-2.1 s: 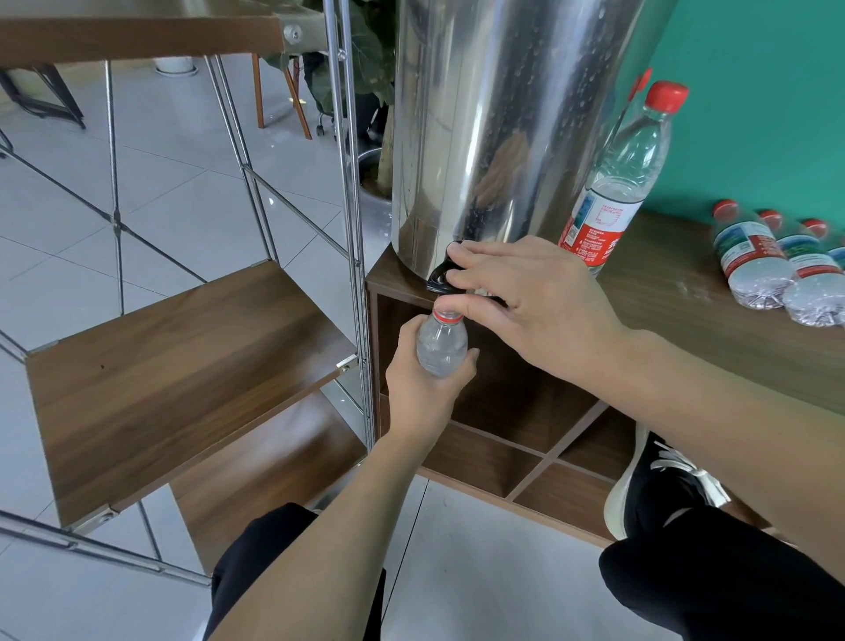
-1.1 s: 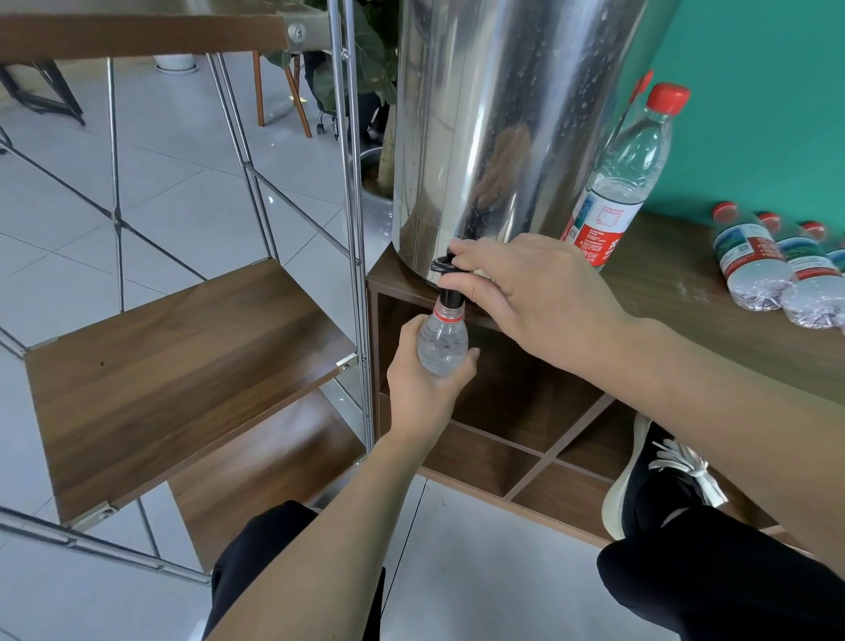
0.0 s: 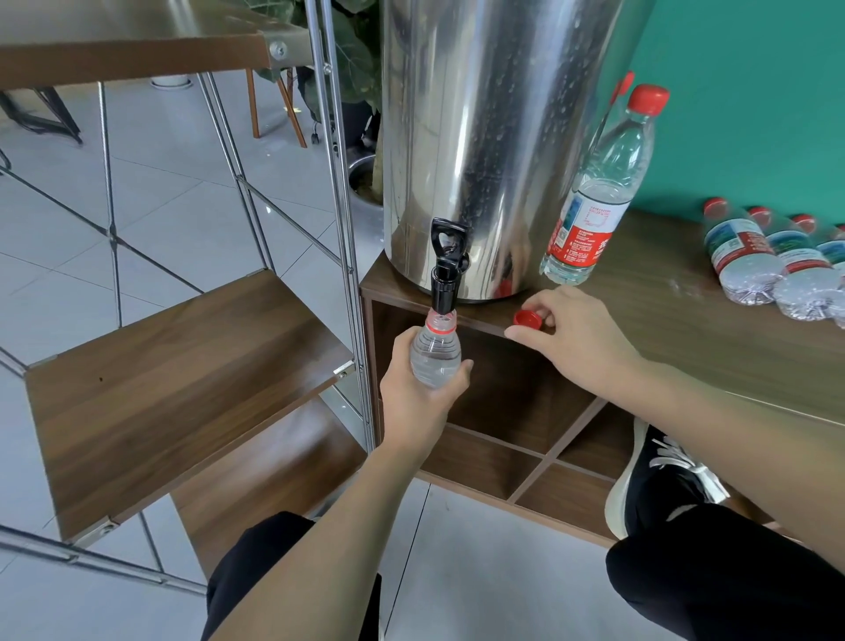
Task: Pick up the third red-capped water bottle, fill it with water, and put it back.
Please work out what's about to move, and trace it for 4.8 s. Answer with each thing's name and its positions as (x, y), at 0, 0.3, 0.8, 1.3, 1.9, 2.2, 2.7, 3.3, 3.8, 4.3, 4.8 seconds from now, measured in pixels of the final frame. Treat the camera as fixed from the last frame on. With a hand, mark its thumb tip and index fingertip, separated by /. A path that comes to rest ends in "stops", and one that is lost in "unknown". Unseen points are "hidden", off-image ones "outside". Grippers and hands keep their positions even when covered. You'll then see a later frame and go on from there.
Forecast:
clear water bottle with red and white label: (434, 357) (434, 363) (447, 392) (462, 412) (477, 413) (483, 410) (531, 350) (692, 267) (708, 264) (727, 235) (681, 189)
red bottle cap: (528, 319) (497, 333) (472, 343) (491, 366) (508, 367) (516, 360) (553, 258) (725, 166) (751, 164) (783, 137) (723, 97)
left hand: (470, 362)/(429, 326) (471, 369)/(431, 334) (488, 403)/(456, 355) (507, 427)/(476, 371) (520, 430)/(490, 381) (526, 422)/(493, 377) (609, 340)/(545, 292) (791, 239)/(734, 206) (628, 315)/(606, 294) (602, 324)/(580, 323) (597, 322)/(571, 324)
right hand: (507, 328)/(522, 309) (482, 350)/(480, 317) (469, 362)/(459, 324) (470, 380)/(484, 356) (495, 377)/(517, 368) (498, 369)/(528, 368) (632, 382)/(625, 360) (723, 396)/(693, 366) (702, 366)/(719, 324) (660, 300)/(691, 265) (622, 253)/(642, 227)

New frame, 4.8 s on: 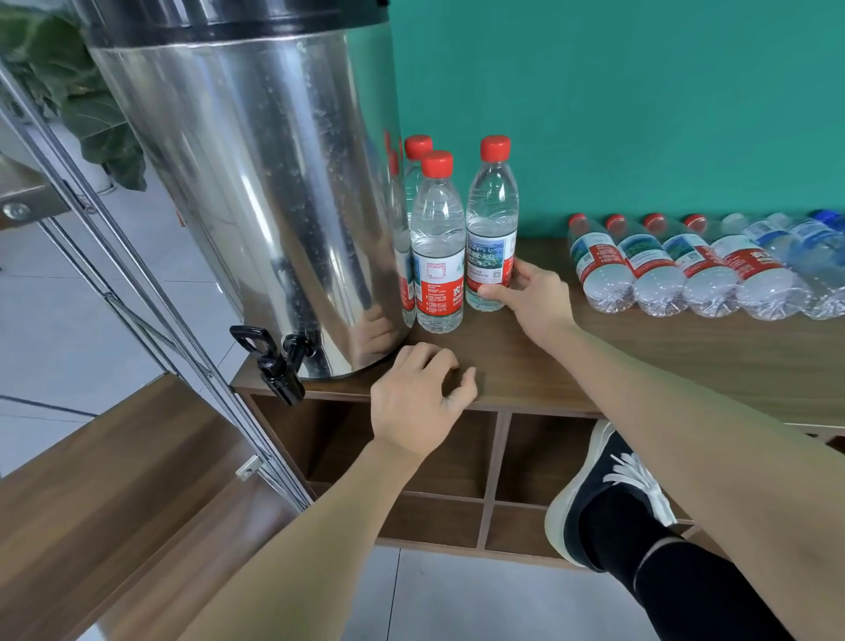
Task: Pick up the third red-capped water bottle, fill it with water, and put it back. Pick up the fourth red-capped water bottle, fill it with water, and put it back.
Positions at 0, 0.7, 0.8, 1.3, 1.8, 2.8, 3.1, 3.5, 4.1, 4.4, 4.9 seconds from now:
clear water bottle with red and white label: (491, 231) (468, 228) (477, 224) stops
red bottle cap: (495, 148) (467, 149) (476, 143) stops
clear water bottle with red and white label: (598, 263) (598, 263) (598, 263) (594, 258) (567, 295) (539, 332) (522, 351) (439, 438) (356, 481) (337, 499) (339, 496)
red bottle cap: (577, 221) (577, 221) (577, 221) (579, 226) (562, 248) (556, 277) (570, 271) (481, 339) (401, 424) (380, 423) (383, 424)
left hand: (464, 366)/(447, 371) (459, 367)/(443, 374) (461, 367)/(443, 372) (507, 369)/(495, 346) (496, 367)/(479, 343) (566, 347)/(523, 313) (538, 406)/(497, 342) (472, 455)/(422, 380) (385, 492)/(358, 438) (367, 508)/(352, 443) (365, 499)/(349, 438)
right hand: (480, 291)/(497, 260) (476, 289)/(487, 269) (478, 306)/(489, 285) (576, 298)/(589, 276) (557, 341)/(558, 310) (600, 376)/(604, 363) (557, 318)/(559, 327) (433, 387)/(451, 379) (357, 417)/(388, 428) (357, 441)/(355, 430) (377, 441)/(354, 420)

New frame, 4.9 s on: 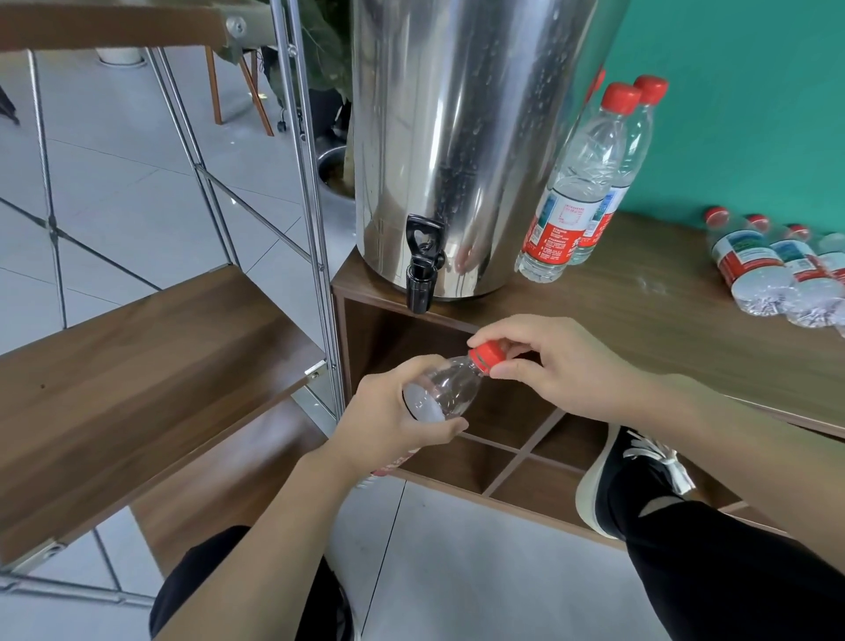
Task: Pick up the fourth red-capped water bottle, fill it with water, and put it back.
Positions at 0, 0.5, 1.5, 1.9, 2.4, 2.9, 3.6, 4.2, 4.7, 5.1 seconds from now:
clear water bottle with red and white label: (419, 415) (413, 403) (404, 369) (405, 369) (407, 369) (409, 366) (412, 366) (416, 366) (414, 373) (417, 365)
red bottle cap: (486, 355) (505, 322) (503, 313) stops
black dispenser tap lever: (424, 235) (424, 235) (425, 235) (417, 251) (411, 287) stops
left hand: (465, 420)/(451, 362) (453, 401)/(427, 350) (442, 366)/(399, 323) (443, 362)/(398, 320) (446, 365)/(400, 325) (444, 357)/(404, 321) (446, 354)/(406, 325) (454, 348)/(404, 317) (451, 354)/(406, 324) (449, 354)/(412, 323)
right hand: (491, 369)/(470, 344) (496, 339)/(508, 313) (428, 227)/(429, 224) (418, 248)/(424, 239) (478, 291)/(477, 274) (497, 327)/(506, 298) stops

